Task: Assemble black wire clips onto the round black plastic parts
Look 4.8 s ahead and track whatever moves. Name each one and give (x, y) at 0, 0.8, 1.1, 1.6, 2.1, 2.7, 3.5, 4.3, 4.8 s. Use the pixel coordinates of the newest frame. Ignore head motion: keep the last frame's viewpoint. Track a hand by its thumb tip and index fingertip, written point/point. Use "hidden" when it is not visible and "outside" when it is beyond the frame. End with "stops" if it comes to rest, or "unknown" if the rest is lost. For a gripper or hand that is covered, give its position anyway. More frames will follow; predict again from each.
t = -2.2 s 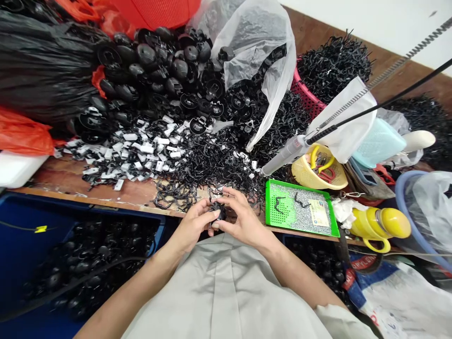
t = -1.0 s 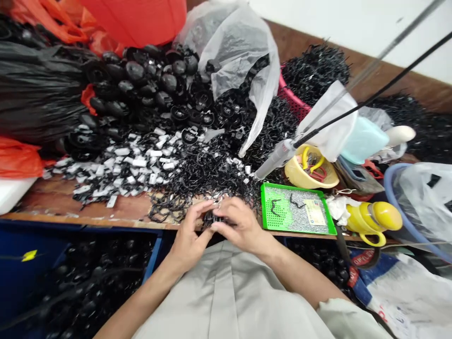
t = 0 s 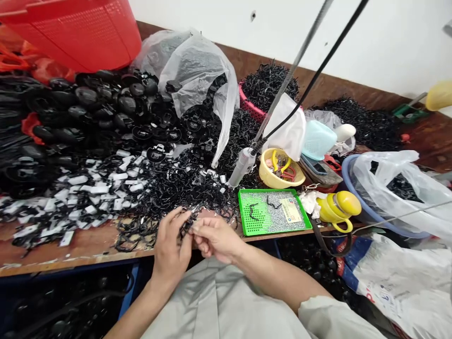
round black plastic part: (188, 226) (187, 235) (186, 233) (188, 238) (213, 254) (217, 222) (234, 218) (234, 220) (240, 224)
grey electric screwdriver: (242, 167) (242, 167) (242, 167) (242, 167) (242, 168) (289, 175) (273, 176) (268, 190) (273, 170)
left hand: (193, 230)/(189, 215) (195, 237)/(194, 224) (191, 241)/(180, 213) (195, 244)/(191, 228) (217, 246)/(212, 240) (223, 217)/(214, 214) (238, 212)/(230, 212) (240, 214)/(230, 212) (240, 211)/(236, 216)
right hand: (195, 225)/(194, 235) (193, 229)/(196, 226) (209, 224)/(204, 211) (202, 235)/(200, 224) (232, 186)/(235, 171) (266, 182)/(267, 181) (252, 183)/(257, 172) (241, 200)/(245, 197) (252, 178)/(255, 173)

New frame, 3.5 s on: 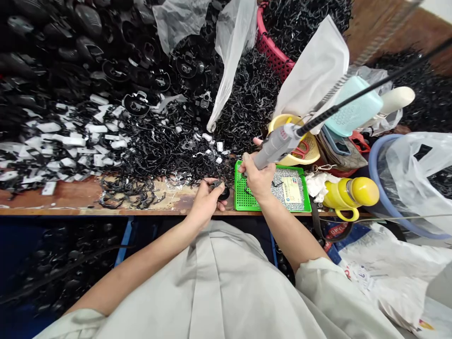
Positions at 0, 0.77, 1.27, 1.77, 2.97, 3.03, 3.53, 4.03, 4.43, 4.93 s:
round black plastic part: (221, 191) (221, 194) (226, 199) (227, 198) (226, 199) (226, 199) (226, 196) (226, 198) (226, 199) hidden
grey electric screwdriver: (274, 148) (261, 164) (275, 140) (277, 143) (274, 141) (273, 142) (271, 144) (279, 154) (269, 164) (246, 160)
left hand: (226, 185)/(219, 184) (227, 188)/(218, 185) (228, 185)/(223, 190) (227, 184)/(223, 189) (227, 185)/(224, 190) (227, 185)/(224, 190) (238, 201)/(227, 191) unknown
right hand: (245, 154)/(254, 142) (227, 173)/(233, 170) (248, 148)/(253, 144) (247, 150)/(255, 140) (247, 149)/(253, 146) (246, 150)/(252, 147) (245, 151)/(251, 145) (240, 164)/(244, 156) (232, 172)/(239, 165) (215, 175)/(220, 162)

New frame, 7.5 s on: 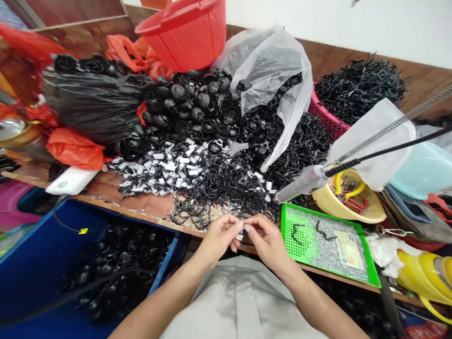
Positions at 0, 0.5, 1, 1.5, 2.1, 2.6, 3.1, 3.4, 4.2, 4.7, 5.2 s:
round black plastic part: hidden hidden hidden hidden hidden hidden hidden hidden (255, 238) (238, 260) (207, 237)
small white and black plastic piece: (240, 232) (242, 232) (244, 228) (240, 221) (239, 224) (243, 227) (242, 232) (236, 218) (258, 235) (239, 253) (203, 228)
left hand: (243, 226)/(243, 228) (247, 236)/(243, 225) (248, 234)/(243, 223) (243, 229)/(241, 218) (242, 233)/(241, 222) (248, 236)/(243, 228) (246, 238)/(248, 230) (243, 225)/(244, 219) (260, 248)/(264, 226) (243, 258)/(240, 249) (209, 233)/(204, 224)
right hand: (247, 228)/(244, 226) (249, 227)/(245, 225) (248, 227)/(245, 224) (248, 224)/(245, 224) (250, 227)/(251, 231) (252, 226)/(251, 230) (246, 231)/(245, 233) (242, 228)/(237, 217) (260, 244)/(263, 231) (239, 267)/(238, 251) (223, 230)/(217, 227)

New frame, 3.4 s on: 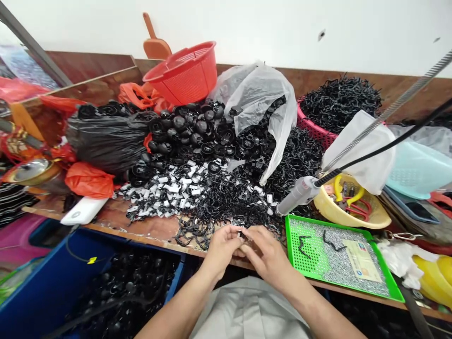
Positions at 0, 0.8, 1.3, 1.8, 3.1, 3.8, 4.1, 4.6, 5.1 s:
round black plastic part: hidden (260, 254) (246, 280) (213, 256) (237, 259) (237, 262) (239, 248) (233, 241) (244, 254)
small white and black plastic piece: (241, 234) (263, 250) (246, 271) (209, 247) (236, 250) hidden hidden hidden hidden
bent black wire clip: hidden hidden hidden hidden hidden (248, 217) (243, 233) (246, 229) (248, 233)
left hand: (248, 241)/(249, 235) (266, 264)/(268, 240) (250, 277)/(247, 267) (215, 252)/(209, 243) (244, 256)/(237, 248) (241, 255)/(236, 248) (239, 247)/(236, 238) (234, 236)/(229, 232) (248, 251)/(244, 243)
right hand: (247, 244)/(241, 233) (266, 260)/(267, 246) (248, 287)/(245, 269) (229, 248)/(223, 245) (238, 274)/(241, 273) (250, 215)/(252, 218) (247, 233)/(248, 236) (250, 234)/(248, 226) (246, 235)/(253, 244)

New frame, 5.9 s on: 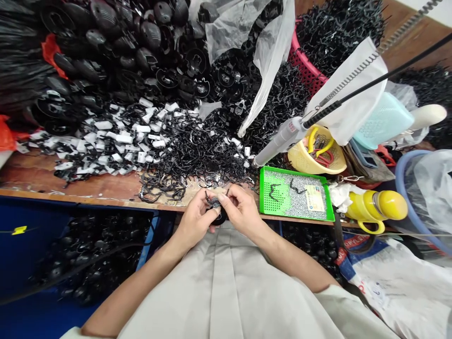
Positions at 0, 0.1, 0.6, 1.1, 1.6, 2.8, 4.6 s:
round black plastic part: (218, 213) (220, 214) (217, 208) (215, 204) (209, 203) (197, 209) (205, 206)
bent black wire clip: (273, 190) (273, 190) (276, 182) (219, 190) (209, 196) hidden hidden
bent black wire clip: (225, 192) (229, 193) (240, 192) hidden hidden hidden hidden
left hand: (223, 208)/(219, 201) (221, 208)/(219, 203) (217, 196)/(221, 193) (211, 195)/(215, 192) (206, 189)/(206, 189) (195, 193)/(196, 195) (210, 205)/(211, 195)
right hand: (222, 197)/(231, 206) (221, 198)/(231, 208) (267, 186)/(267, 181) (225, 189)/(223, 188) (217, 193)/(214, 194) (218, 154)/(225, 147) (203, 223)/(198, 195)

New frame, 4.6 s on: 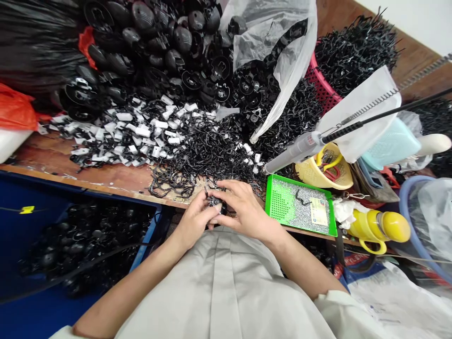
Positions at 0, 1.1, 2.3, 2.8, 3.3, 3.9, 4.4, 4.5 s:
grey electric screwdriver: (293, 153) (293, 153) (333, 140) (335, 162) (354, 179) (333, 179) (358, 165) (339, 159)
round black plastic part: (216, 205) (225, 212) (253, 184) (266, 197) (266, 198) (265, 200) (265, 199) (268, 202)
left hand: (221, 204)/(222, 195) (230, 214)/(232, 201) (263, 185)/(252, 179) (276, 195)/(263, 190) (276, 198)/(264, 191) (277, 200)/(265, 194) (273, 195)/(264, 192) (272, 191)/(264, 192)
right hand: (213, 222)/(210, 194) (231, 210)/(227, 205) (303, 162)/(310, 146) (307, 164)/(307, 158) (319, 179)/(310, 169) (296, 182)/(295, 174) (312, 168)/(308, 166) (307, 162)/(308, 160)

